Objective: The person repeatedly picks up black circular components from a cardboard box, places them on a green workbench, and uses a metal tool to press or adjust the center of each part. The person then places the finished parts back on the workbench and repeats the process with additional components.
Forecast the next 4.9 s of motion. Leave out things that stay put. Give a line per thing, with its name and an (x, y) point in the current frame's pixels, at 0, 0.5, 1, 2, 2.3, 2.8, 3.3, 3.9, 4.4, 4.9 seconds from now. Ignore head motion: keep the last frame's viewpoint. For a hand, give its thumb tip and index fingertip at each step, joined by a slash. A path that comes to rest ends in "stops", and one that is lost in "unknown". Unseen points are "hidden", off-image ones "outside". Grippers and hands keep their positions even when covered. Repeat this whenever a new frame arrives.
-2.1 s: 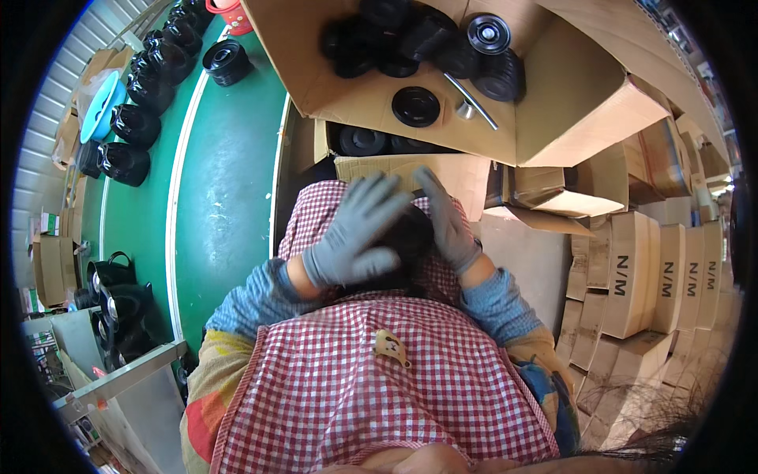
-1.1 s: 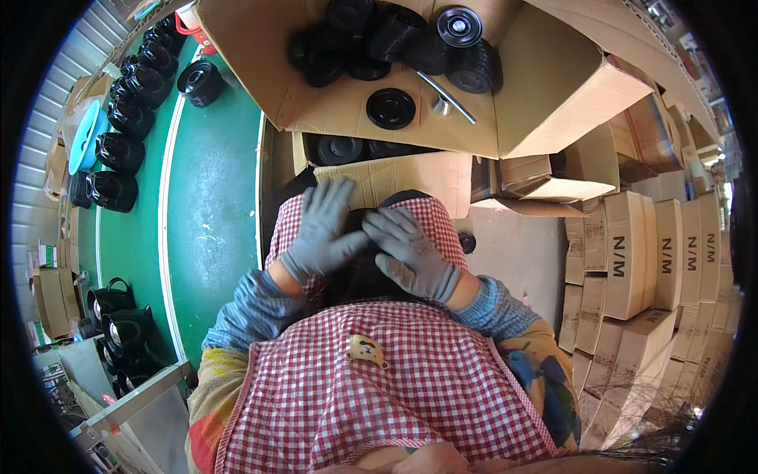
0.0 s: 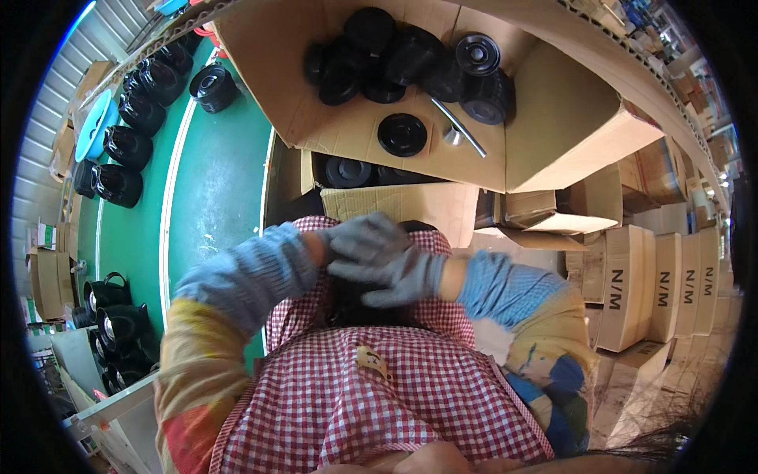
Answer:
black round base cap: (371, 274) (372, 271) (372, 269) (372, 269) (367, 267) (355, 257) (383, 263) (381, 276) stops
metal T-handle wrench: (457, 129) (457, 129) (461, 133) (378, 248) (382, 248) (373, 235) (394, 241) (383, 247) stops
left hand: (394, 249)/(406, 237) (404, 238)/(404, 233) (333, 196)/(338, 185) (367, 226)/(365, 222) (374, 204)/(376, 194) (430, 300)/(417, 288) (359, 265)/(356, 272) (364, 266)/(354, 257) (359, 263)/(357, 254) (357, 258)/(362, 246)
right hand: (361, 305)/(332, 259) (346, 315)/(316, 272) (466, 144)/(470, 131) (383, 263)/(363, 220) (389, 218)/(348, 194) (359, 205)/(338, 211) (397, 257)/(406, 235) (395, 263)/(402, 232) (394, 270)/(386, 251) (394, 266)/(375, 247)

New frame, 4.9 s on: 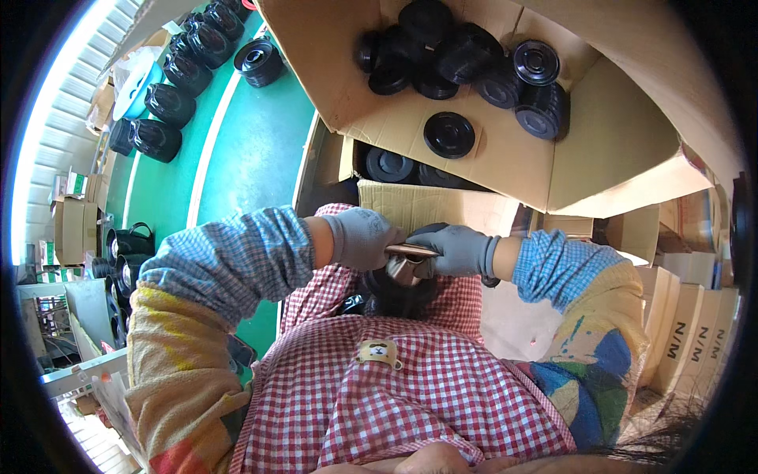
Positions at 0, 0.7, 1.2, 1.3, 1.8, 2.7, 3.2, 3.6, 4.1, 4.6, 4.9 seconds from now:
black thermos jug: (399, 294) (399, 294) (390, 273) (385, 269) (187, 144) (175, 120) stops
black round base cap: (402, 275) (398, 270) (390, 243) (387, 231) hidden hidden hidden hidden hidden hidden hidden
metal T-handle wrench: (410, 254) (424, 246) (503, 145) (500, 134) (501, 150) stops
black thermos jug: (134, 273) (134, 273) (134, 273) (134, 273) (134, 273) (122, 269) (136, 268) (360, 303) (403, 300) (385, 313) (385, 313)
black round base cap: (449, 134) (449, 134) (449, 134) (449, 134) (449, 134) (449, 134) (449, 134) (449, 134) (452, 136) (411, 154) (402, 227)
left hand: (383, 258)/(391, 246) (407, 235)/(419, 213) (343, 307)/(356, 302) (340, 297)/(351, 286) (186, 162)/(192, 161) (148, 257)/(129, 260) (188, 250)/(171, 241) (378, 321)/(377, 301) (367, 302)/(378, 288) (363, 203)/(364, 167) (379, 226)/(391, 209)
right hand: (419, 272)/(404, 248) (422, 264)/(421, 261) (496, 160)/(506, 153) (492, 151)/(506, 143) (468, 219)/(470, 206) (465, 224)/(470, 211) (319, 239)/(319, 193) (405, 247)/(392, 222) (422, 168)/(431, 143) (439, 162)/(425, 159) (467, 223)/(435, 211)

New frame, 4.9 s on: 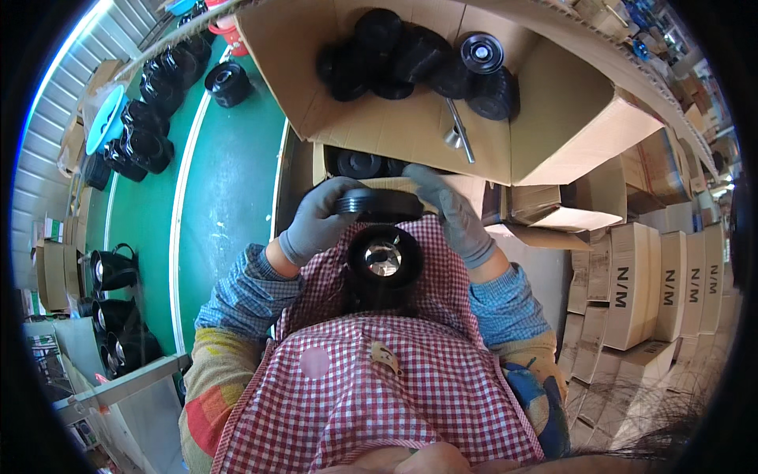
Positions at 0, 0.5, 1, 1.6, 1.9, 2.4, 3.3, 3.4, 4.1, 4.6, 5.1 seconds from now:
metal T-handle wrench: (458, 132) (458, 132) (458, 132) (458, 132) (458, 132) (458, 132) (458, 132) (458, 132) (455, 127) (390, 231) (390, 244)
black round base cap: (379, 205) (380, 254) (377, 256) (393, 265) (384, 259) (375, 255) (388, 248) (387, 249) (384, 257) (384, 257) (386, 266)
left hand: (357, 212)/(366, 194) (363, 234)/(379, 238) (370, 245)/(379, 244) (393, 290)/(393, 226) (381, 265)/(371, 208) (370, 249)/(354, 199) (405, 210)/(403, 204) (401, 218)/(403, 209) (352, 167)/(356, 155) (353, 237)/(360, 216) (351, 255)/(342, 247)
right hand: (437, 190)/(407, 188) (400, 247)/(397, 251) (395, 254)/(412, 255) (406, 235)/(389, 212) (396, 266)/(384, 230) (388, 290)/(378, 252) (340, 316)/(306, 272) (359, 304)/(325, 267) (444, 146)/(463, 124) (428, 240)/(403, 215) (419, 252)/(390, 229)

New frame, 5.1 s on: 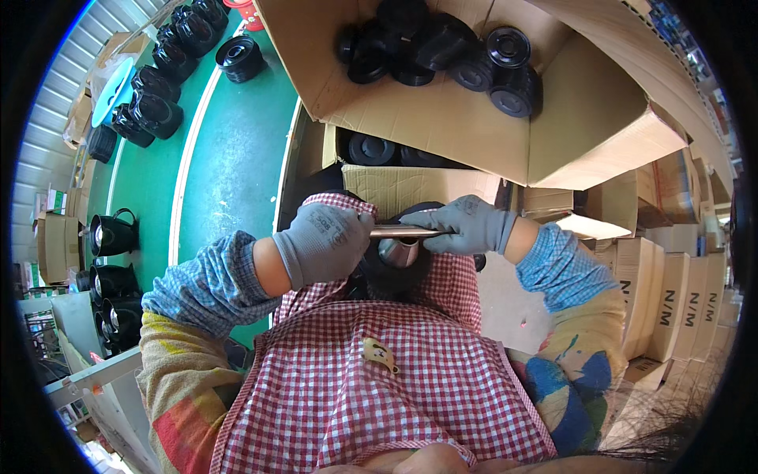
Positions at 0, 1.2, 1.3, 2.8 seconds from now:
metal T-handle wrench: (400, 235) (393, 220) (394, 217) (478, 124)
black thermos jug: (392, 275) (392, 275) (392, 275) (171, 160)
black round base cap: (394, 257) (369, 238) (369, 236) hidden
left hand: (359, 242)/(350, 233) (450, 287)/(447, 271) (452, 284)/(447, 269) (181, 185)/(182, 183)
right hand: (429, 246)/(401, 218) (430, 170)/(369, 171) (398, 176)/(357, 179) (450, 191)/(447, 183)

